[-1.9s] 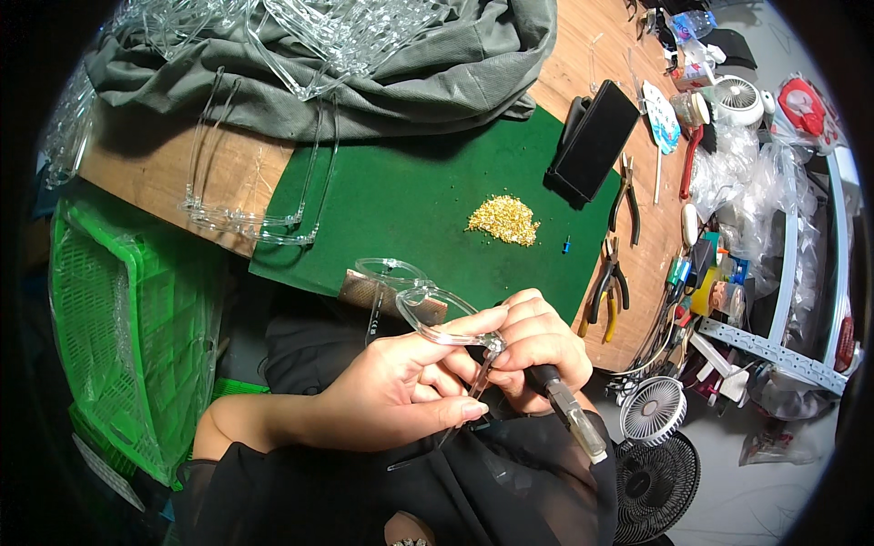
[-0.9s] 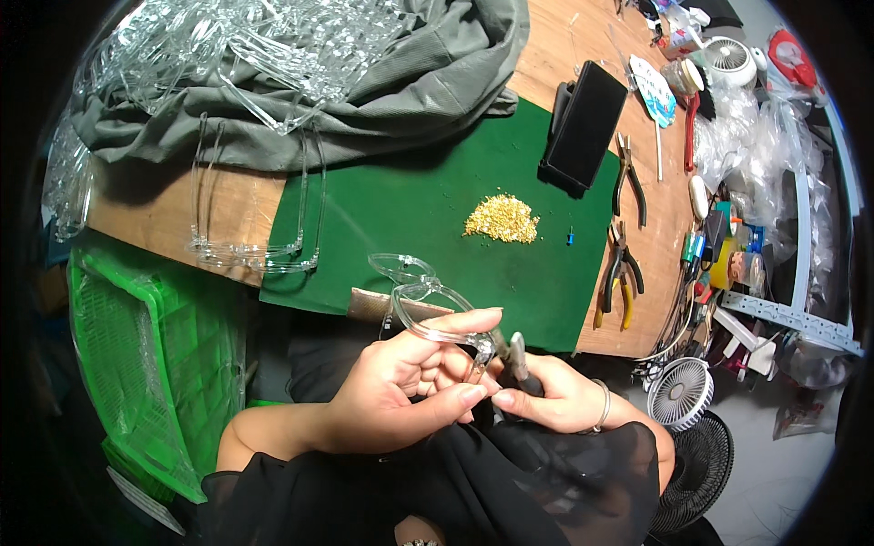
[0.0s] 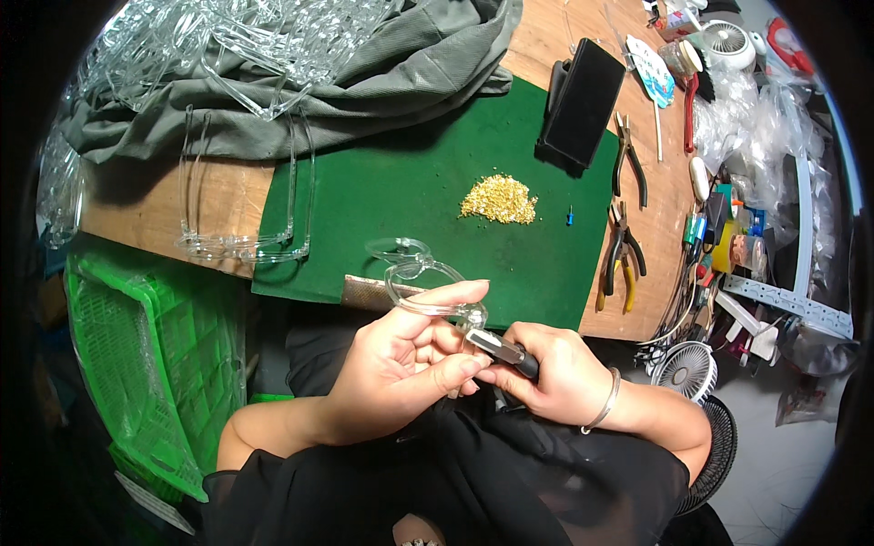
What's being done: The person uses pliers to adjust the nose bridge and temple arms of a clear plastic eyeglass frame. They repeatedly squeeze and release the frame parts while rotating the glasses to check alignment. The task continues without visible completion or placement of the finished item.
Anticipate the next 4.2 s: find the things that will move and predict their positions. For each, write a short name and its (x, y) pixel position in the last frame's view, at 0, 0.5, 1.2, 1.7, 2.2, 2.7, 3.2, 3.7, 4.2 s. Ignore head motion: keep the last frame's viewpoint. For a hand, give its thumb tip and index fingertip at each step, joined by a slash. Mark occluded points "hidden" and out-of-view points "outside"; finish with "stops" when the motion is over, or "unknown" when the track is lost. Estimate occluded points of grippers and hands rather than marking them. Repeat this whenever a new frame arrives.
clear plastic eyeglass frame: (415, 270) (415, 281) (452, 259) (460, 253) (455, 253) (456, 167) (423, 147) (403, 191) (365, 242)
black-handled pliers with white padded jaw: (511, 355) (509, 362) (516, 364) (517, 368) (513, 362) (543, 279) (574, 205) (573, 206) (500, 223)
left hand: (474, 362)/(474, 280) (470, 363)/(473, 281) (466, 385)/(506, 333) (485, 402)/(508, 351) (484, 395)/(499, 335) (502, 268)/(511, 228) (476, 241)/(482, 194) (458, 335)/(462, 260) (450, 365)/(432, 258)
right hand: (485, 374)/(503, 355) (488, 395)/(489, 380) (515, 357)/(520, 331) (501, 352)/(517, 335) (502, 352)/(509, 330) (527, 291)/(541, 270) (564, 216)/(580, 212) (563, 214)/(577, 211) (497, 236)/(506, 225)

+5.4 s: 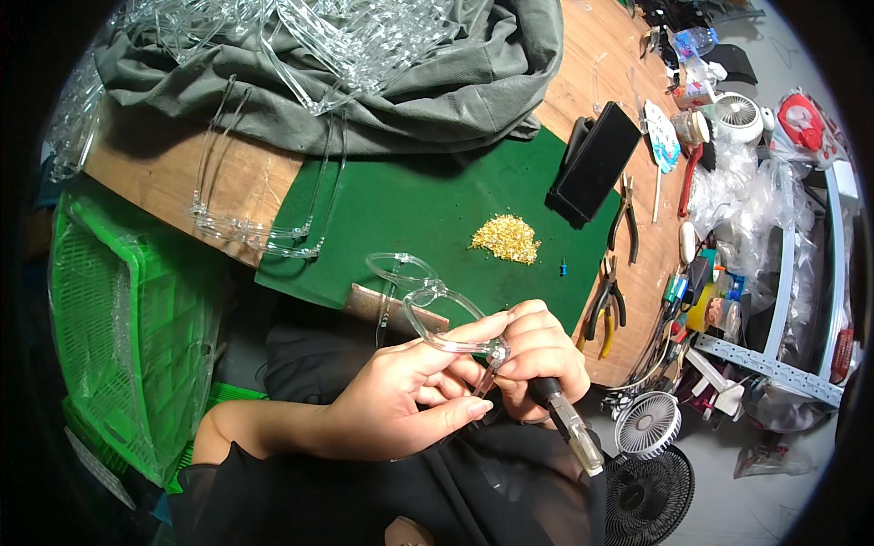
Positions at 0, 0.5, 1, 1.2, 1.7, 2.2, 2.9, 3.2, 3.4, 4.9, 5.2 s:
clear plastic eyeglass frame: (429, 291) (435, 293) (432, 294) (433, 296) (433, 293) (430, 292) (436, 297) (432, 298) (425, 299) (410, 238) (394, 255)
black-handled pliers with white padded jaw: (560, 408) (562, 409) (558, 410) (557, 407) (545, 421) (545, 425) (559, 397) (511, 400) (507, 398) (563, 255) (578, 302)
small blue pushpin: (563, 269) (563, 269) (563, 269) (563, 269) (563, 269) (563, 269) (563, 269) (563, 269) (563, 269) hidden (540, 303)
left hand: (469, 415)/(492, 317) (474, 420)/(498, 320) (469, 421)/(493, 324) (469, 420)/(493, 325) (463, 417)/(493, 326) (461, 418)/(494, 325) (464, 415)/(488, 324) (460, 406)/(482, 321) (456, 402)/(477, 317) (471, 292)/(474, 239) (464, 331)/(459, 258)
right hand: (481, 372)/(501, 367) (481, 378)/(505, 367) (479, 378)/(502, 369) (478, 378)/(502, 369) (477, 383)/(498, 373) (474, 382)/(501, 373) (498, 391)/(513, 364) (488, 426)/(487, 414) (483, 425)/(486, 415) (555, 265)/(567, 262) (535, 305)/(543, 298)

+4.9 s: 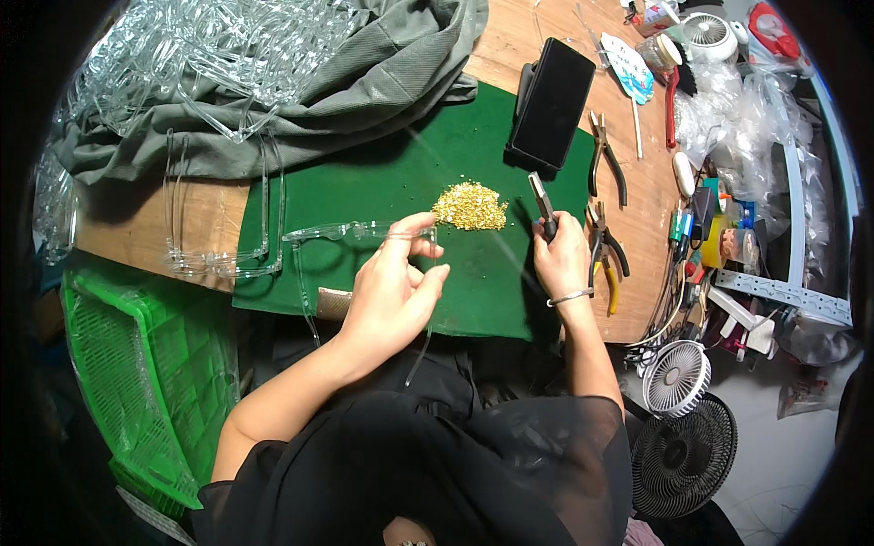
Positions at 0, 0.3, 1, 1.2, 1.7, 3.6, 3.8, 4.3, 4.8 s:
clear plastic eyeglass frame: (362, 232) (335, 254) (327, 267) (326, 267) (284, 284) (350, 226) (332, 235) (355, 272) (363, 294)
black-handled pliers with white padded jaw: (545, 213) (556, 262) (487, 339) (482, 339) (434, 358) (505, 271) (498, 276) (515, 263) (506, 404)
small blue pushpin: hidden (505, 271) (410, 309) (414, 310) hidden (529, 229) stops
left hand: (437, 273)/(429, 218) (421, 317)/(404, 242) (413, 350)/(391, 259) (413, 348)/(391, 262) (406, 335)/(405, 278) (411, 357)/(401, 301) (414, 360)/(407, 294) (430, 373)/(418, 266) (430, 395)/(433, 294)
right hand: (537, 226)/(551, 220) (507, 273)/(516, 264) (420, 327)/(432, 303) (420, 324)/(434, 305) (437, 331)/(432, 309) (502, 284)/(510, 272) (493, 287)/(501, 275) (497, 278)/(500, 274) (422, 356)/(442, 347)

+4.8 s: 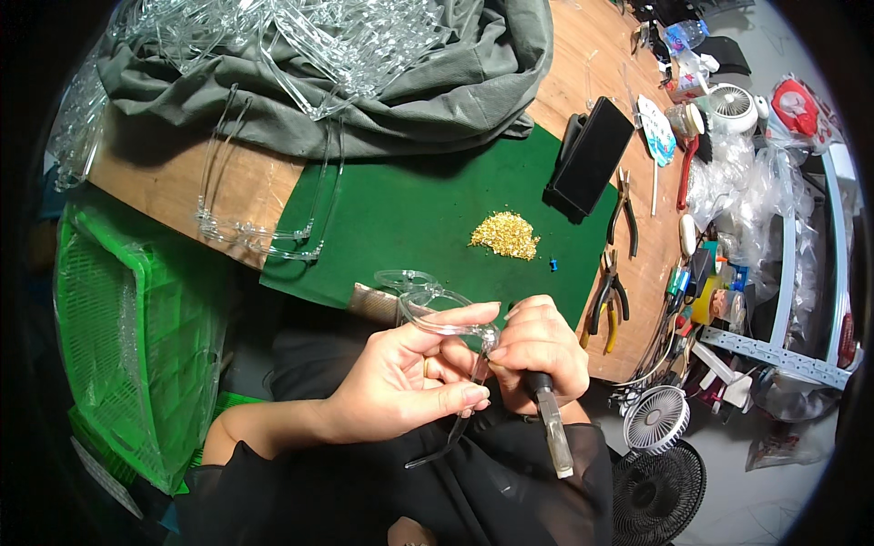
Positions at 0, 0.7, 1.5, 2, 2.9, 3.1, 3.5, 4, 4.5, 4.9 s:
clear plastic eyeglass frame: (425, 293) (437, 285) (443, 289) (441, 288) (446, 285) (447, 286) (473, 283) (488, 289) (475, 272) (476, 272)
black-handled pliers with white padded jaw: (546, 407) (566, 383) (566, 397) (563, 395) (516, 378) (517, 383) (523, 386) (527, 383) (517, 378) (519, 380)
left hand: (472, 396)/(487, 305) (473, 407)/(498, 316) (476, 407)/(500, 317) (473, 410)/(497, 320) (462, 403)/(490, 337) (458, 407)/(493, 350) (480, 423)/(513, 374) (489, 417)/(527, 382) (493, 421)/(508, 361) (492, 415)/(508, 363)
right hand: (473, 359)/(496, 351) (488, 366)/(508, 353) (486, 364)/(508, 354) (481, 365)/(510, 355) (515, 384)/(515, 352) (517, 388)/(517, 355) (509, 379)/(526, 364) (499, 368)/(524, 366) (512, 375)/(516, 339) (512, 375)/(516, 331)

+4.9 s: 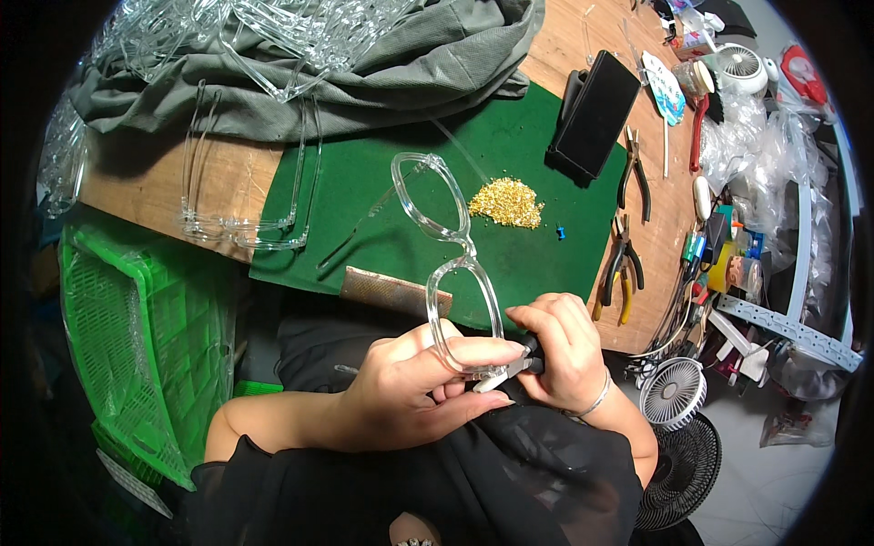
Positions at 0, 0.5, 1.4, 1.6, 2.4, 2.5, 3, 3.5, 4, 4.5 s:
clear plastic eyeglass frame: (467, 250) (474, 246) (420, 259) (413, 260) (379, 191) (351, 209) (292, 240) (269, 268) (274, 300) (274, 308)
black-handled pliers with white padded jaw: (523, 363) (522, 359) (678, 499) (681, 494) (554, 278) (540, 294) (464, 385) (409, 376) (424, 351) (424, 345)
left hand: (492, 405)/(505, 351) (493, 379)/(512, 342) (490, 371)/(483, 265) (484, 359)/(478, 263) (468, 336)/(466, 229) (459, 337)/(429, 209) (440, 323)/(418, 252) (423, 301)/(393, 259) (418, 307)/(405, 277) (414, 302)/(407, 274)
right hand: (516, 357)/(517, 310) (506, 343)/(527, 342) outside outside (513, 300)/(524, 271) (507, 310)/(513, 278) (454, 453)/(432, 452) (403, 439)/(374, 441) (412, 414)/(411, 429) (411, 400)/(421, 422)

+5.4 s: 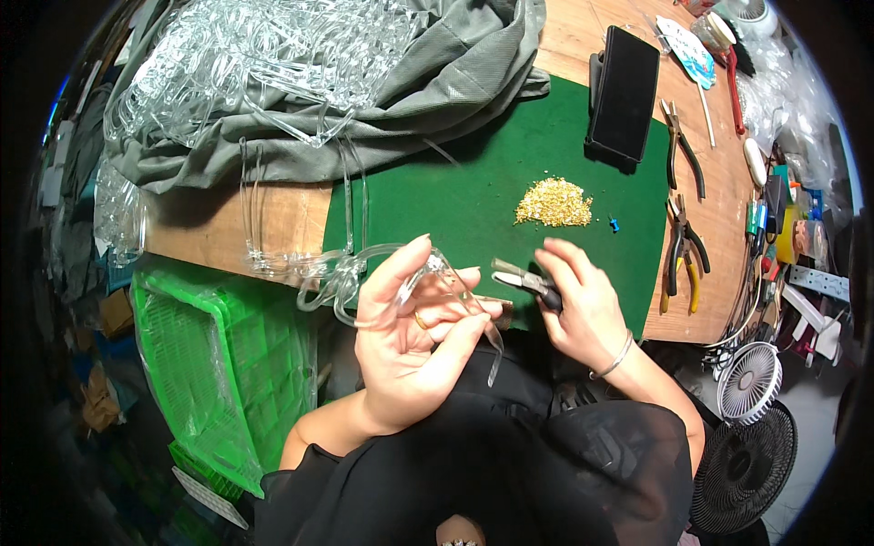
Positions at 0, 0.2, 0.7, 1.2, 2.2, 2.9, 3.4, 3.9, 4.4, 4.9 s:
clear plastic eyeglass frame: (355, 276) (384, 274) (389, 237) (433, 219) (515, 236) (530, 242) (528, 247) (517, 262) (521, 262) (552, 301)
black-handled pliers with white padded jaw: (538, 287) (518, 276) (554, 268) (552, 232) (595, 391) (603, 396) (606, 399) (583, 352) (566, 357) (566, 369)
left hand: (477, 327)/(410, 234) (482, 338)/(424, 228) (467, 371)/(458, 309) (478, 354)/(469, 299) (515, 361)/(447, 241) (520, 368)/(469, 249) (517, 373)/(458, 248) (519, 389)/(435, 262) (532, 399)/(446, 265) (534, 394)/(495, 306)
right hand: (546, 303)/(542, 257) (539, 291)/(531, 234) (566, 285)/(565, 249) (553, 247)/(557, 230) (512, 362)/(529, 351) (515, 373)/(535, 360) (533, 375)/(547, 347) (582, 353)/(564, 316) (570, 352)/(550, 314) (571, 357)/(558, 325)

